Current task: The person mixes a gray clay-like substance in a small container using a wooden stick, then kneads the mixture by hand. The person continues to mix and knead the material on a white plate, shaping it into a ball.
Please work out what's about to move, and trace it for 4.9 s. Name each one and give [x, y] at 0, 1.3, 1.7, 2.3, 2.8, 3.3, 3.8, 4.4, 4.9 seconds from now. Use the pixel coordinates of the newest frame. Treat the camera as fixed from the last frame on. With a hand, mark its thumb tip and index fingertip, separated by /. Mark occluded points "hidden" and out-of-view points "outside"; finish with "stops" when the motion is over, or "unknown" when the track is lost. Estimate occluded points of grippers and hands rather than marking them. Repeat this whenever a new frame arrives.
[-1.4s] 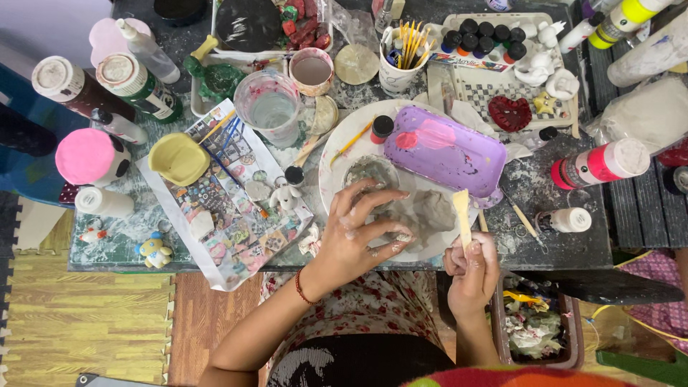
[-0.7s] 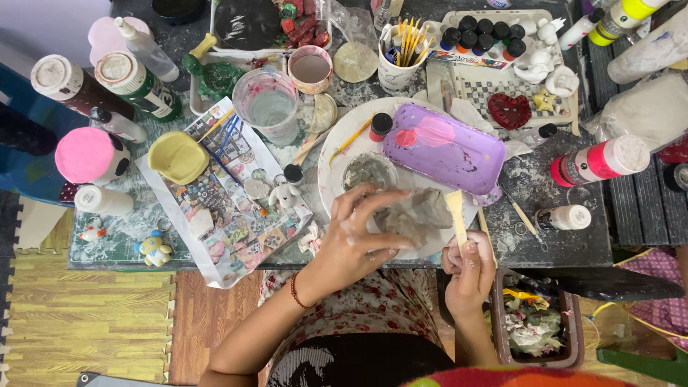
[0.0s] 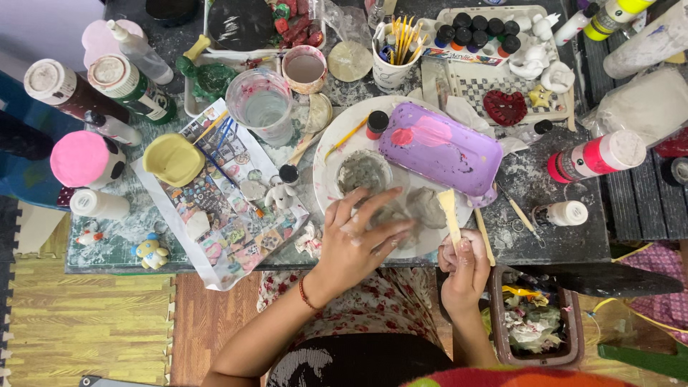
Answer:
wooden sculpting stick: [453, 221] [408, 235] [412, 213] [412, 227] [448, 218] [440, 216] [436, 216] [435, 201] [479, 198]
small clay mixing container: [364, 175] [364, 175] [364, 175] [364, 175] [364, 175] [364, 175] [364, 175] [364, 175] [352, 156]
purple plastic tray: [441, 148] [441, 148] [441, 148] [441, 148] [441, 148] [441, 148] [441, 148] [439, 179] [441, 184]
small red paint pot with black cap: [376, 125] [376, 125] [376, 125] [376, 125] [376, 125] [376, 125] [376, 125] [401, 121] [404, 123]
yellow paintbrush: [347, 137] [347, 137] [347, 137] [347, 137] [347, 137] [347, 137] [347, 137] [367, 119] [368, 120]
gray clay lump: [391, 220] [371, 234] [371, 234] [371, 234] [371, 234] [376, 222] [367, 215] [362, 213] [362, 213]
gray clay lump: [426, 206] [426, 206] [426, 206] [426, 206] [426, 206] [426, 206] [426, 206] [396, 220] [401, 226]
left hand: [397, 241]/[407, 225] [385, 183]/[326, 130] [423, 239]/[384, 185] [405, 214]/[374, 172] [385, 213]/[384, 203] [396, 240]/[387, 228] [385, 248]/[378, 229] [346, 196]/[319, 140] [379, 187]/[347, 102]
right hand: [466, 243]/[449, 245] [426, 250]/[413, 265] [420, 237]/[418, 224] [420, 256]/[418, 243] [451, 253]/[449, 244] [445, 249]/[441, 242] [443, 248]/[440, 242] [456, 229]/[458, 214] [464, 221]/[463, 211]

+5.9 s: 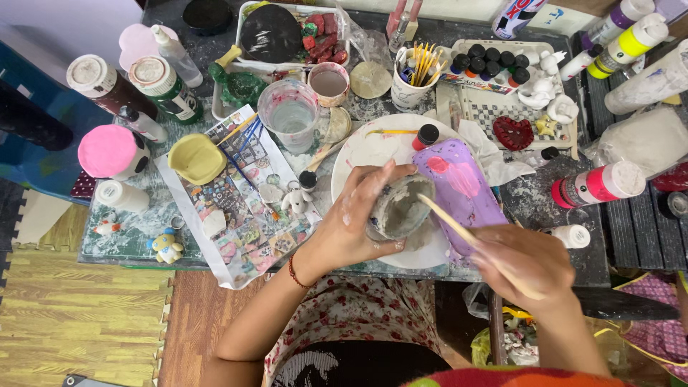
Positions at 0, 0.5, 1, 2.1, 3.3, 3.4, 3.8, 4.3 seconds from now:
wooden sculpting stick: [468, 236] [438, 207] [422, 190] [419, 233] [396, 242] [399, 244] [422, 252] [439, 240]
small clay mixing container: [400, 207] [396, 208] [394, 210] [393, 200] [370, 197] [367, 199] [380, 211] [359, 187]
left hand: [408, 249]/[393, 160] [390, 246]/[406, 167] [395, 246]/[412, 170] [404, 227]/[408, 184] [359, 203]/[377, 173] [360, 209]/[378, 180] [374, 235]/[381, 214] [295, 173]/[341, 136]
right hand: [469, 252]/[479, 240] [471, 234]/[451, 218] [474, 228]/[436, 198] [436, 235]/[419, 234] [415, 247]/[402, 246] [419, 243]/[406, 244] [439, 252]/[422, 245] [456, 242]/[446, 234]

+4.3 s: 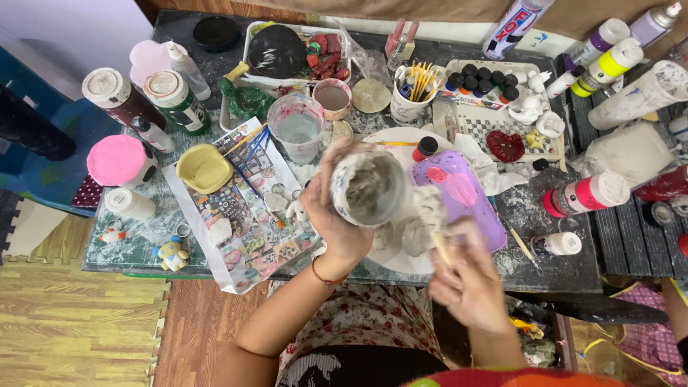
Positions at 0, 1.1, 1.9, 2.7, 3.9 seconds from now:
wooden sculpting stick: [440, 243] [413, 227] hidden [462, 211] [443, 244]
small clay mixing container: [368, 188] [396, 229] [398, 211] [387, 170] [396, 168]
gray clay lump: [382, 236] [382, 236] [382, 236] [382, 236] [380, 219]
left hand: [305, 177]/[348, 144] [404, 187]/[423, 207] [401, 183]/[413, 189] [381, 149]/[394, 131] [395, 248]/[371, 191]
right hand: [456, 245]/[446, 237] [454, 251]/[431, 232] [453, 235]/[439, 216] [469, 210]/[467, 220] [452, 256]/[452, 251]

